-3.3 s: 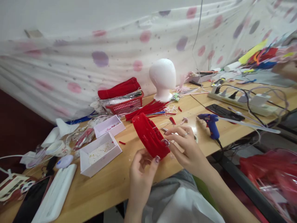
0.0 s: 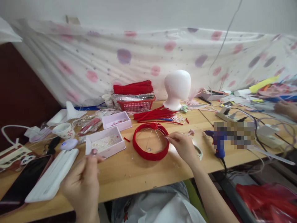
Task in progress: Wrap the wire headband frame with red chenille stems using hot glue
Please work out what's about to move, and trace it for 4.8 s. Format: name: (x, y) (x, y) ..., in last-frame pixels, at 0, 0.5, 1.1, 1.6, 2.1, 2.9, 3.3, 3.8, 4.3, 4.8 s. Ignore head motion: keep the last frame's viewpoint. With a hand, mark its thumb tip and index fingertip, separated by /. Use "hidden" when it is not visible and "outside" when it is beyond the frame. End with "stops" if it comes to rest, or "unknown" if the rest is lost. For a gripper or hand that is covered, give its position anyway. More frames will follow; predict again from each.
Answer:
right hand: (167, 136)/(167, 140) (175, 132)/(177, 137) (200, 128)/(198, 140) (205, 137)/(201, 146) (203, 144)/(194, 149) (215, 142)/(187, 152) (204, 144)/(187, 145) (189, 149)/(183, 143) (206, 146)/(183, 145) (208, 138)/(182, 141)

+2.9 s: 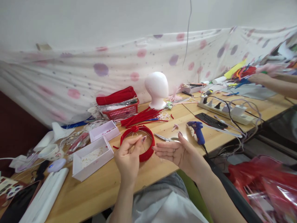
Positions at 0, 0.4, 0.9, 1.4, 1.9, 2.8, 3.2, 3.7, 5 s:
left hand: (143, 138)/(142, 138) (138, 136)/(139, 139) (144, 142)/(140, 144) (160, 150)/(164, 152) (122, 138)/(124, 140) (160, 150)/(154, 153) (149, 146)/(145, 144) (144, 144)/(143, 144) (155, 151)/(157, 153)
right hand: (178, 132)/(158, 147) (172, 136)/(161, 140) (161, 143)/(158, 139) (171, 138)/(156, 141) (174, 131)/(157, 138) (157, 149)/(157, 133) (151, 166)/(147, 143) (159, 147)/(155, 147) (161, 153)/(156, 159)

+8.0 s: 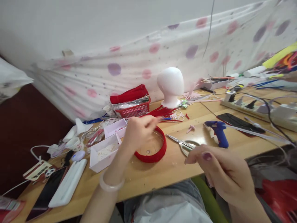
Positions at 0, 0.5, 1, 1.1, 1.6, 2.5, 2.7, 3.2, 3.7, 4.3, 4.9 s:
red-wrapped wire headband frame: (151, 146) (151, 146) (151, 146) (151, 146) (148, 144) (154, 142) (156, 141) (149, 134) (159, 145) (152, 139) (151, 141)
single red chenille stem: hidden hidden hidden hidden (118, 105) (128, 131) stops
left hand: (158, 118)/(162, 123) (141, 118)/(140, 121) (143, 117)/(141, 119) (140, 112)/(140, 116) (118, 117)/(121, 118) (153, 147)/(144, 131) (162, 143)/(149, 125) (138, 133)/(129, 128) (148, 140)/(152, 139) (145, 145)/(150, 146) (144, 149)/(147, 149)

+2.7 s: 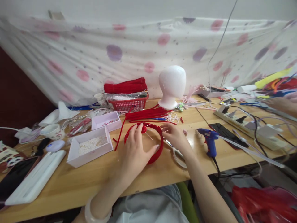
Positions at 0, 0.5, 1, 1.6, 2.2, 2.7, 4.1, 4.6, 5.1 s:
red-wrapped wire headband frame: (148, 142) (142, 134) (154, 150) (148, 141) (147, 142) (146, 142) stops
left hand: (154, 145)/(143, 124) (131, 132)/(121, 124) (142, 143)/(146, 142) (138, 148)/(143, 149) (135, 152)/(139, 153) (136, 160)/(143, 161) (135, 164)/(140, 158) (135, 167)/(141, 163) (133, 161)/(139, 164)
right hand: (163, 133)/(159, 128) (167, 131)/(162, 130) (159, 150)/(158, 142) (151, 161)/(152, 151) (148, 167)/(149, 155) (149, 164)/(149, 150) (147, 166)/(148, 161) stops

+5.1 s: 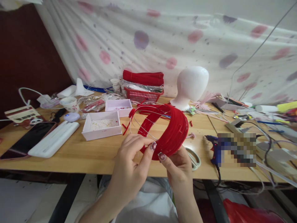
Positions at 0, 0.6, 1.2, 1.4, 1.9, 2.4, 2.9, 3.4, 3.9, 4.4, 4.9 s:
red-wrapped wire headband frame: (162, 131) (161, 131) (163, 129) (166, 129) (176, 128) (175, 131) (172, 129) (185, 130) (174, 137) (167, 135) (165, 134)
left hand: (151, 144)/(157, 148) (151, 142)/(154, 144) (148, 140)/(153, 141) (147, 135)/(151, 134) (166, 140)/(172, 141) (163, 135)/(166, 139) (141, 114)/(129, 109) (114, 111)/(108, 107) (160, 139)/(163, 134) (165, 137)/(165, 138) (151, 129)/(150, 134)
right hand: (160, 153)/(164, 147) (160, 153)/(160, 149) (160, 152)/(160, 148) (157, 151)/(156, 148) (160, 154)/(156, 146) (158, 155)/(155, 153) (166, 151)/(167, 147) (193, 143)/(195, 137) (182, 143)/(183, 139) (173, 143)/(174, 137) (175, 141)/(176, 138)

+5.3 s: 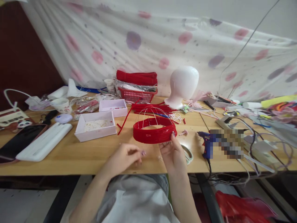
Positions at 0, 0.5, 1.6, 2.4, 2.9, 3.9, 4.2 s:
red-wrapped wire headband frame: (154, 129) (153, 129) (158, 124) (162, 123) (158, 124) (154, 126) (152, 126)
left hand: (147, 150)/(144, 160) (147, 140)/(141, 139) (79, 124)/(61, 105) (166, 134)/(170, 138) (129, 109)/(126, 107) (155, 130)/(153, 144) (160, 143)/(160, 155)
right hand: (172, 131)/(169, 130) (173, 130)/(172, 126) (176, 135)/(179, 127) (173, 135)/(175, 128) (175, 138)/(177, 129) (167, 137)/(170, 131) (166, 135)/(168, 131)

